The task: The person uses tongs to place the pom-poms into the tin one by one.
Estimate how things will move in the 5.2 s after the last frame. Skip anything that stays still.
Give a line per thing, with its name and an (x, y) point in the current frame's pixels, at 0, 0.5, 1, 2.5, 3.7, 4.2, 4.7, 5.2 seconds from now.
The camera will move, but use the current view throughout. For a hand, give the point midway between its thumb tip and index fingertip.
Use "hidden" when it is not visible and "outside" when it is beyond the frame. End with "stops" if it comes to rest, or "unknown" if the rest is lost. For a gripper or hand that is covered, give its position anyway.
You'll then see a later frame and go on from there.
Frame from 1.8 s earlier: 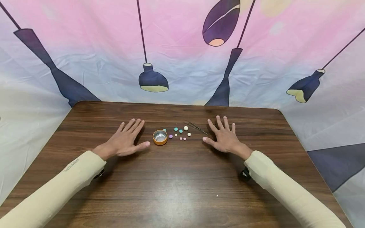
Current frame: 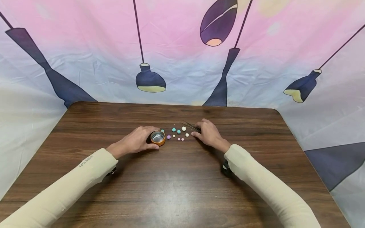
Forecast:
metal tongs: (194, 127) (192, 127) (192, 126) (173, 130) (173, 133) (179, 135) (178, 133) (172, 134)
mint green pom-pom: (163, 131) (163, 131) (163, 131) (161, 131) (162, 139) stops
purple pom-pom: (169, 137) (169, 137) (169, 137) (169, 137) (169, 137) (169, 137) (167, 135) (155, 139)
right hand: (189, 129) (187, 128) (189, 127) (172, 131) (176, 133) (180, 134) (179, 132) (174, 133)

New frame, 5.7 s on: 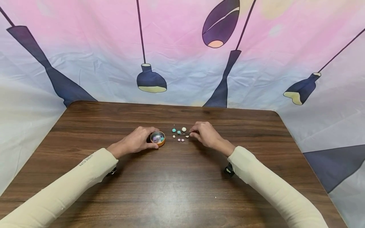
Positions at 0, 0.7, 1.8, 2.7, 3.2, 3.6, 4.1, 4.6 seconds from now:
metal tongs: (184, 134) (184, 134) (184, 131) (182, 130) (173, 135) (181, 130) (187, 130) (186, 130)
teal pom-pom: (174, 130) (174, 130) (174, 130) (172, 128) (162, 136) (155, 141) stops
right hand: (185, 133) (184, 133) (184, 131) (182, 130) (174, 135) (180, 131) (184, 130) (183, 129)

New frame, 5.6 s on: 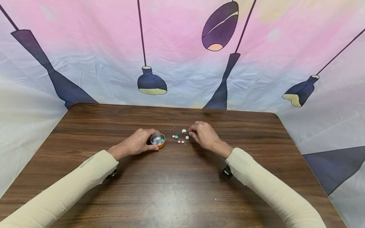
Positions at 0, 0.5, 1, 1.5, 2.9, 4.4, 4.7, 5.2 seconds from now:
metal tongs: (185, 133) (186, 134) (179, 131) (174, 135) (179, 134) (173, 136) (184, 136) (189, 139)
teal pom-pom: (176, 137) (175, 136) (167, 133) (161, 140) hidden hidden hidden hidden
small cream pom-pom: (173, 136) (173, 136) (173, 136) (173, 136) (173, 136) (161, 138) hidden hidden
right hand: (185, 132) (186, 133) (179, 132) (176, 134) (178, 134) (175, 136) (183, 136) (188, 139)

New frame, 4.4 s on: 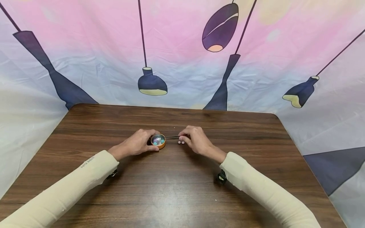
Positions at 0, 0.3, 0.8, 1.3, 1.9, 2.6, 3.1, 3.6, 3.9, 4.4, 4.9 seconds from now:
metal tongs: (173, 137) (184, 137) (189, 140) (181, 136) (176, 137) (191, 138) (193, 140) (193, 140) (191, 140) (175, 136) (188, 132)
small pink pom-pom: (179, 142) (179, 142) (179, 142) (171, 137) (159, 143) (159, 143) (159, 143) (159, 143) (159, 143) hidden hidden
small pink pom-pom: (183, 142) (183, 142) (183, 142) (183, 142) (183, 142) (183, 142) (183, 142) (183, 142) (182, 143) (161, 138) hidden
right hand: (175, 137) (183, 136) (188, 139) (181, 135) (177, 137) (190, 138) (193, 140) (193, 139) (191, 139) (176, 137) (185, 133)

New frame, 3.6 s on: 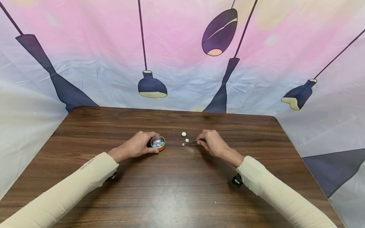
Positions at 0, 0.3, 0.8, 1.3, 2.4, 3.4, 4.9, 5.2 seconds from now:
metal tongs: (192, 142) (191, 142) (174, 138) (188, 134) (188, 133) (179, 138) (198, 140) (191, 139)
small pink pom-pom: (183, 144) (182, 145) (161, 140) hidden hidden hidden hidden hidden
large white pom-pom: (184, 134) (184, 134) (184, 134) (184, 134) (178, 134) (159, 143) hidden hidden
right hand: (192, 141) (191, 141) (175, 139) (185, 135) (187, 135) (178, 140) (195, 142) (189, 141)

